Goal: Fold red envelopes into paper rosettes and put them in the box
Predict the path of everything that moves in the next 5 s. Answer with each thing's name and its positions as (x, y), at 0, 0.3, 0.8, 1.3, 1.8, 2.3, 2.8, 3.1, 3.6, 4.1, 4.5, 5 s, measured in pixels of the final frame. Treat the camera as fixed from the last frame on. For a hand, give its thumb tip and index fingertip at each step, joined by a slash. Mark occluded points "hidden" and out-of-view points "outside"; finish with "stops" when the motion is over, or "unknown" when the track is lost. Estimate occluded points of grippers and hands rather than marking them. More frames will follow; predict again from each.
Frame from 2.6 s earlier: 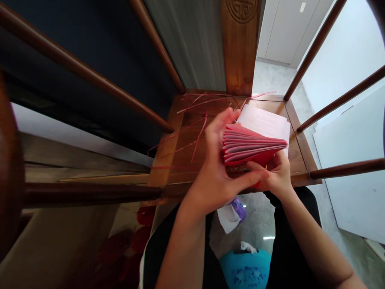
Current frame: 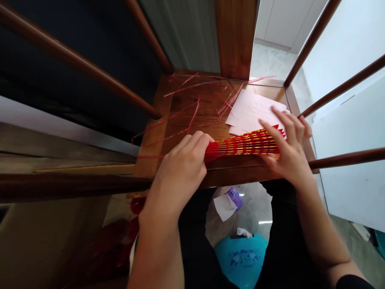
stack of red envelopes with gold print: (244, 145) (233, 150) (233, 140) (237, 143) (231, 141) (236, 138) (233, 139) (236, 143) (240, 140) (239, 146) (236, 150) (235, 161)
left hand: (195, 157)/(214, 150) (199, 156)/(213, 152) (212, 134)/(206, 137) (202, 126)/(204, 144) (200, 128)/(205, 122) (229, 149)/(227, 124) (226, 149)/(213, 119) (230, 150)/(215, 138) (234, 149)/(218, 143) (240, 153)/(229, 142) (218, 148)/(220, 159) (230, 171)/(243, 157)
right hand: (259, 148)/(259, 124) (246, 148)/(246, 148) (255, 146)/(267, 139) (268, 131)/(268, 138) (271, 129)/(269, 138) (273, 129)/(270, 138) (274, 130)/(272, 139) (277, 128)/(273, 133) (250, 144)/(258, 120) (245, 150)/(243, 135) (265, 150)/(255, 150) (248, 185)/(250, 173)

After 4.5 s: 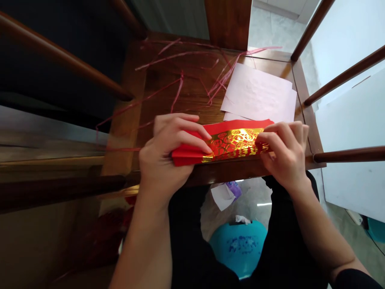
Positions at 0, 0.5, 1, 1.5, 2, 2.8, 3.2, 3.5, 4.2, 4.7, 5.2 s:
stack of red envelopes with gold print: (232, 143) (231, 155) (233, 145) (233, 139) (227, 152) (227, 154) (228, 154) (231, 154) stops
left hand: (208, 140)/(211, 155) (225, 168)/(240, 151) (207, 147)/(209, 138) (231, 142)/(240, 122) (189, 160)/(192, 163) (244, 177)/(245, 153) (228, 177)/(242, 153) (216, 183)/(232, 159) (227, 176)/(240, 153) (225, 178)/(232, 148) (214, 180)/(228, 145)
right hand: (268, 142)/(255, 142) (246, 180)/(249, 168) (261, 152)/(271, 148) (247, 148)/(264, 134) (266, 146)/(261, 151) (249, 167)/(234, 156) (251, 179)/(254, 157) (255, 181)/(256, 160) (253, 167)/(261, 146) (230, 171)/(235, 147) (251, 161)/(254, 134)

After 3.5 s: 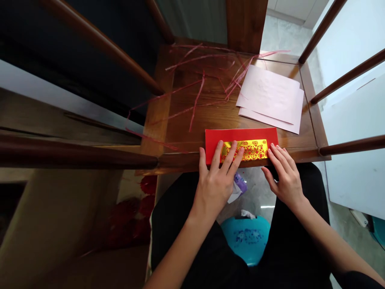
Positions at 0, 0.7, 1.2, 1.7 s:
left hand: (229, 170)/(245, 148) (238, 165)/(251, 144) (236, 169)/(243, 141) (224, 171)/(239, 138)
right hand: (264, 170)/(266, 150) (262, 159)/(269, 139) (241, 162)/(246, 140) (259, 154)/(263, 130)

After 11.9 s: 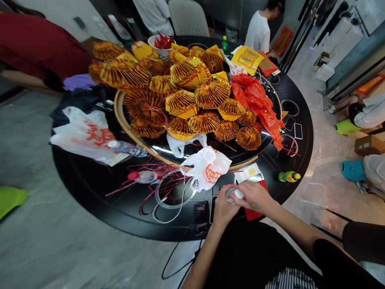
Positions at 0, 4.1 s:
clear plastic bottle with white cap: (233, 197) (232, 225)
left hand: (240, 200)/(233, 187) (243, 220)/(243, 205)
right hand: (232, 198)/(235, 193) (244, 206)/(248, 207)

